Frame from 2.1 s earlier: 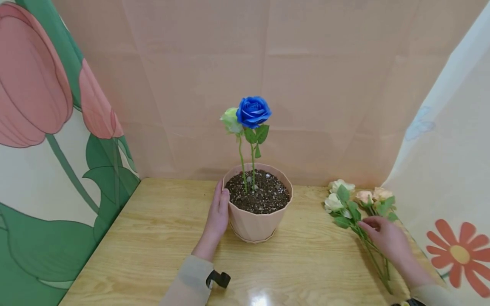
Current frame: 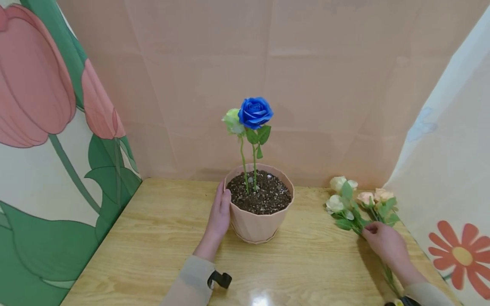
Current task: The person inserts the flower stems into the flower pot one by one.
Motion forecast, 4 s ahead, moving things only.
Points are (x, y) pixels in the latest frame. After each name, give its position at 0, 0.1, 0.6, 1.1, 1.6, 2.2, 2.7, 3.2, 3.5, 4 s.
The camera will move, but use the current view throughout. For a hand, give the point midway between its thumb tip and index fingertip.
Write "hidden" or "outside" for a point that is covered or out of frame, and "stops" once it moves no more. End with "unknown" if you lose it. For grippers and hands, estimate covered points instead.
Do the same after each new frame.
cream rose with leafy stem: (350, 200) (350, 197) (351, 180) (354, 163) (353, 136) (349, 104) (312, 106) (296, 114) (297, 110) (283, 111)
right hand: (374, 229) (373, 227) (370, 213) (363, 196) (353, 176) (333, 148) (302, 145) (288, 151) (291, 143) (279, 140)

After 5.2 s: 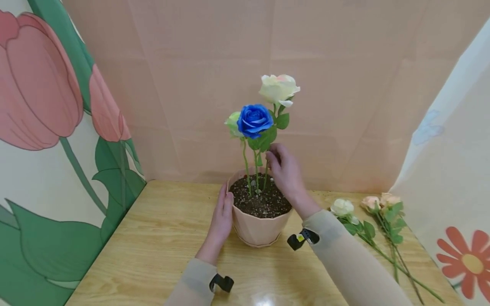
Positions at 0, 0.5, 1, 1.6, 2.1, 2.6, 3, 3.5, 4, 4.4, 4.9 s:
cream rose with leafy stem: (276, 121) (275, 124) (275, 125) (272, 123) (274, 122) (283, 121) (274, 122) (272, 123) (271, 123) (279, 126) (294, 122)
right hand: (276, 152) (275, 157) (275, 159) (274, 160) (274, 159) (278, 156) (273, 160) (274, 163) (273, 162) (275, 158) (284, 154)

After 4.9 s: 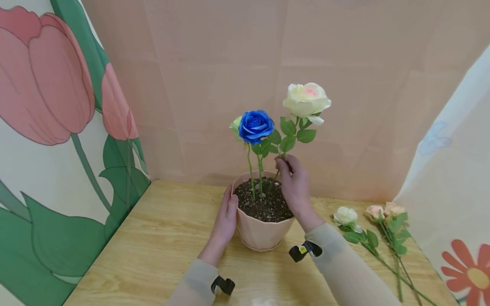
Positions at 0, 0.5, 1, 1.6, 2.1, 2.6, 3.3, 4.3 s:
cream rose with leafy stem: (296, 128) (279, 127) (268, 131) (269, 129) stops
right hand: (286, 160) (279, 163) (274, 167) (272, 168) (273, 164) (285, 162) (336, 177) (377, 222)

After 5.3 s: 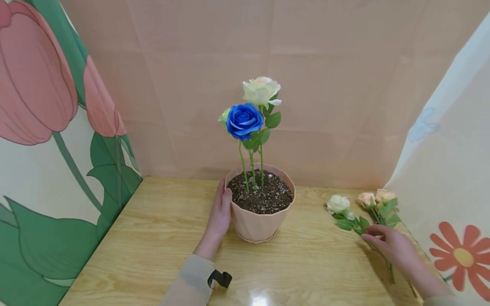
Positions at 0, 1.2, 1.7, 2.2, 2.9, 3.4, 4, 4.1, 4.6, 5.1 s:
cream rose with leafy stem: (351, 220) (339, 221) (323, 218) (324, 218) (324, 219) (324, 213) (338, 186) (340, 183) (349, 163) (349, 146)
right hand: (373, 231) (364, 236) (348, 230) (356, 237) (355, 244) (355, 236) (358, 214) (357, 212) (355, 200) (346, 184)

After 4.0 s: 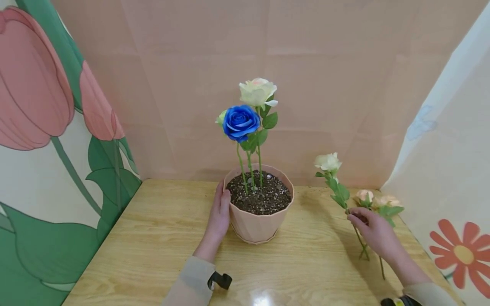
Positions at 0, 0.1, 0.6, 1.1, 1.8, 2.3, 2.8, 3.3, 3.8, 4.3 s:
cream rose with leafy stem: (336, 186) (338, 183) (346, 162) (344, 146) (338, 118) (317, 108) (304, 116) (295, 126) (283, 130) (280, 134)
right hand: (357, 213) (356, 211) (354, 199) (344, 183) (326, 160) (308, 151) (293, 152) (286, 156) (279, 159) (276, 164)

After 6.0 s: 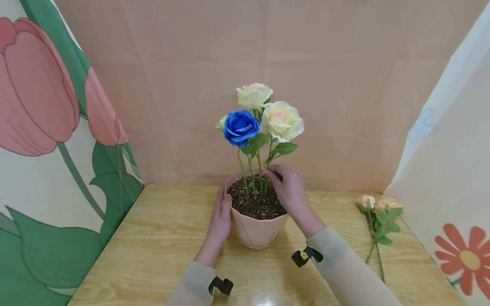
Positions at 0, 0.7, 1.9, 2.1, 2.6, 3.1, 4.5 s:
cream rose with leafy stem: (274, 144) (279, 148) (283, 146) (286, 142) (281, 143) (285, 142) (293, 145)
right hand: (274, 173) (276, 173) (279, 176) (281, 176) (280, 175) (279, 172) (312, 174)

